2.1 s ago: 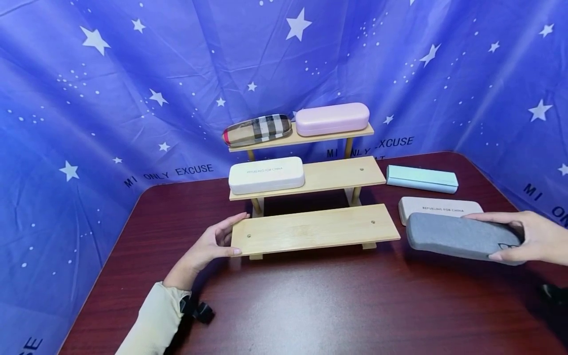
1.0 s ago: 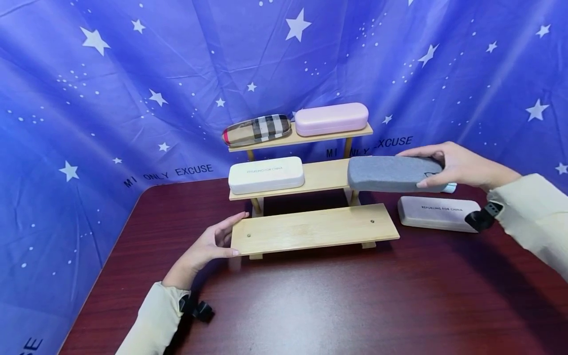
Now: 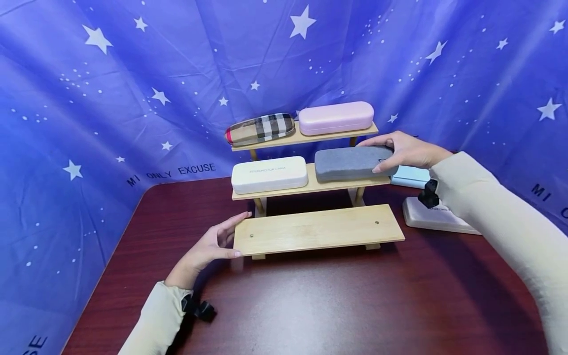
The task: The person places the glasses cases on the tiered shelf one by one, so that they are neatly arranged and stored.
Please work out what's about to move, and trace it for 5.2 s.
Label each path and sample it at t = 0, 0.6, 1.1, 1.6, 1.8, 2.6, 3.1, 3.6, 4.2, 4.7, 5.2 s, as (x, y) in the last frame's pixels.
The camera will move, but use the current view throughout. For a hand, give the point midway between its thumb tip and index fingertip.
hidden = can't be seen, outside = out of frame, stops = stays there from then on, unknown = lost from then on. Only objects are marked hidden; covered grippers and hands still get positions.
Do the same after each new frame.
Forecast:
right hand: (369, 157) (362, 161) (361, 159) (375, 151) (393, 152) (453, 189) (469, 204) (472, 203) (468, 209) stops

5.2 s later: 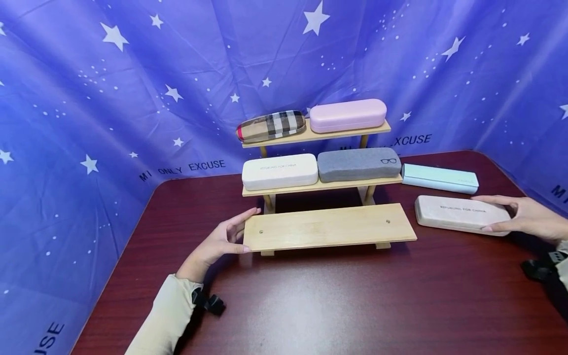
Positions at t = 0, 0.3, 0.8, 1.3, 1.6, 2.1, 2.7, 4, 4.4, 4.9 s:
beige marbled glasses case: (462, 215) (468, 212) (478, 205) (478, 200) (470, 203) (437, 214) (379, 223) (295, 219) (286, 221) (283, 224)
right hand: (486, 212) (490, 209) (501, 200) (503, 195) (496, 197) (466, 205) (403, 217) (314, 217) (305, 218) (300, 220)

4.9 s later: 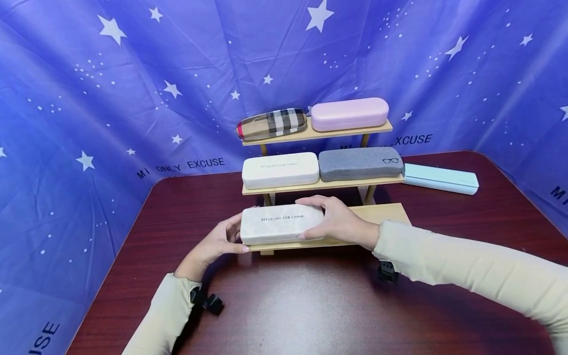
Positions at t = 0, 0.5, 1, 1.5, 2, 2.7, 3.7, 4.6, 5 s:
right hand: (301, 220) (301, 221) (303, 221) (324, 216) (362, 209) (414, 205) (456, 180) (460, 172) (462, 172)

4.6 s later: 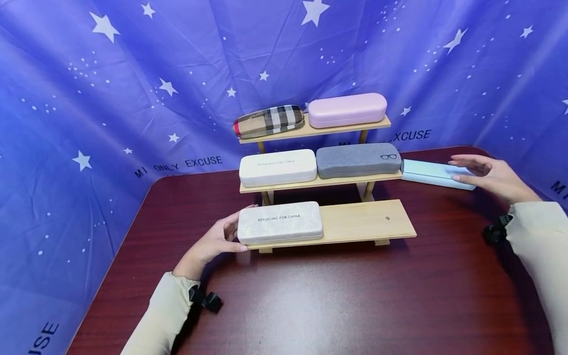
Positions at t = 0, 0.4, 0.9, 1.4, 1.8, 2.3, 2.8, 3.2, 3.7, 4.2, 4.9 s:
light blue glasses case: (438, 175) (438, 175) (438, 174) (438, 174) (438, 173) (438, 174) (440, 172) (447, 164) (457, 152) (463, 142) (434, 153)
right hand: (460, 168) (462, 168) (457, 170) (455, 172) (455, 176) (459, 180) (461, 176) (469, 170) (482, 158) (488, 148) (460, 157)

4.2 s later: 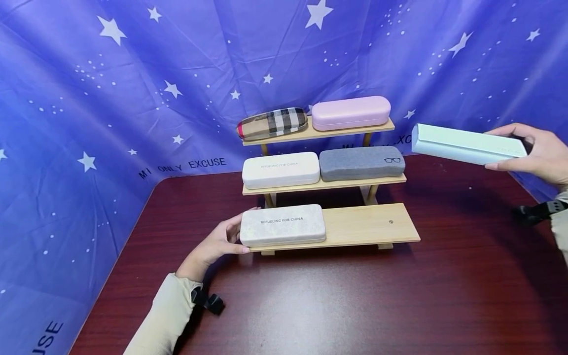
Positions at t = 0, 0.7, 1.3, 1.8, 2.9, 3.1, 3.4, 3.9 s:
light blue glasses case: (469, 146) (439, 156) (412, 187) (394, 207) (373, 218) (372, 218) stops
right hand: (493, 152) (465, 161) (438, 189) (418, 208) (395, 219) (393, 219) stops

